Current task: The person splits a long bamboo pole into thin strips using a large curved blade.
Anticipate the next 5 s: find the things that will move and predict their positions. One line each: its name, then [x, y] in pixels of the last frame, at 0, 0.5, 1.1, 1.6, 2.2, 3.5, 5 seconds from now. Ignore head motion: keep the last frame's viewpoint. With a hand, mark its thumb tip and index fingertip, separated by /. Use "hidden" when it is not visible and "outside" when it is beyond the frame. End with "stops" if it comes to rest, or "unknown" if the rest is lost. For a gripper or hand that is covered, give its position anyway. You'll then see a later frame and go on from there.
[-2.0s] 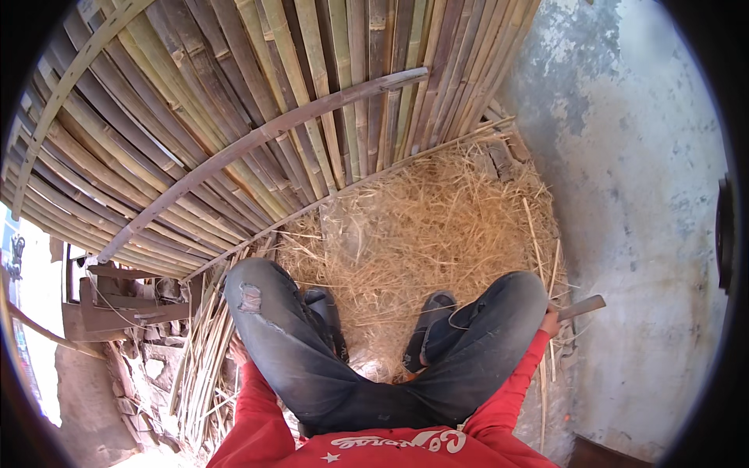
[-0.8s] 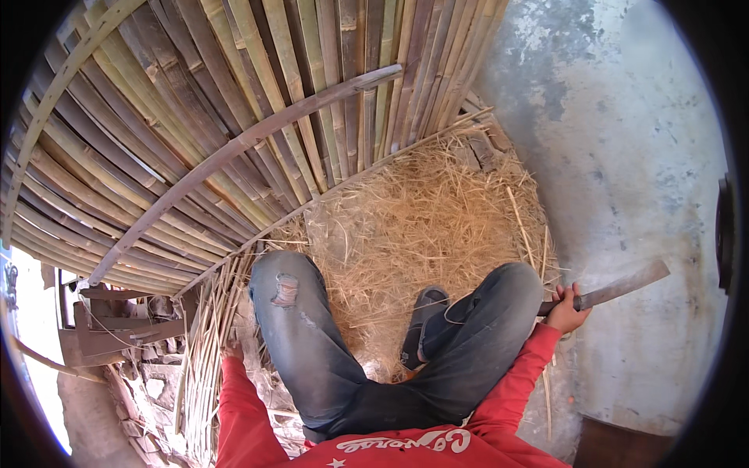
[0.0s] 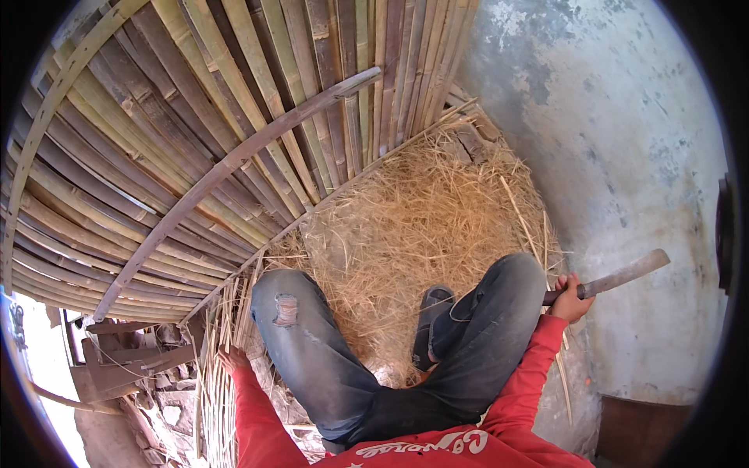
large curved blade with dark handle: [611, 281] [604, 293] [592, 298] [587, 307] [587, 303] [579, 306] [564, 270]
long thin bamboo strip: hidden hidden [191, 323] [230, 345] [229, 349] [209, 347] [324, 101]
left hand: [241, 352]/[234, 348] [248, 341]/[238, 338] [196, 301]/[198, 303] [236, 344]/[214, 340] [246, 346]/[236, 345] [216, 349]/[216, 344] outside
right hand: [573, 276]/[585, 279] [570, 281]/[582, 286] [564, 285]/[573, 292] [560, 291]/[561, 295] [560, 287]/[563, 291] [554, 291]/[555, 291] [524, 308]/[535, 287]

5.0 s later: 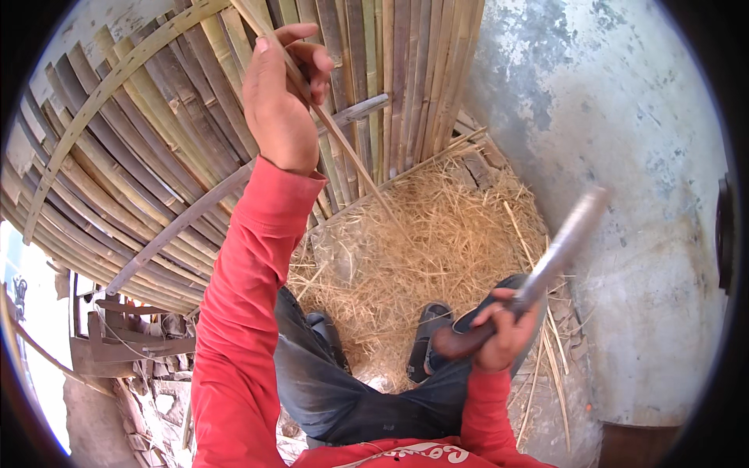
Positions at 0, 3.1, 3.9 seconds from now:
large curved blade with dark handle: [543, 271] [554, 160] [373, 224]
long thin bamboo strip: [322, 115] [319, 96] [320, 97]
right hand: [503, 307]/[515, 288] [517, 240]/[536, 184] [386, 308]/[394, 266]

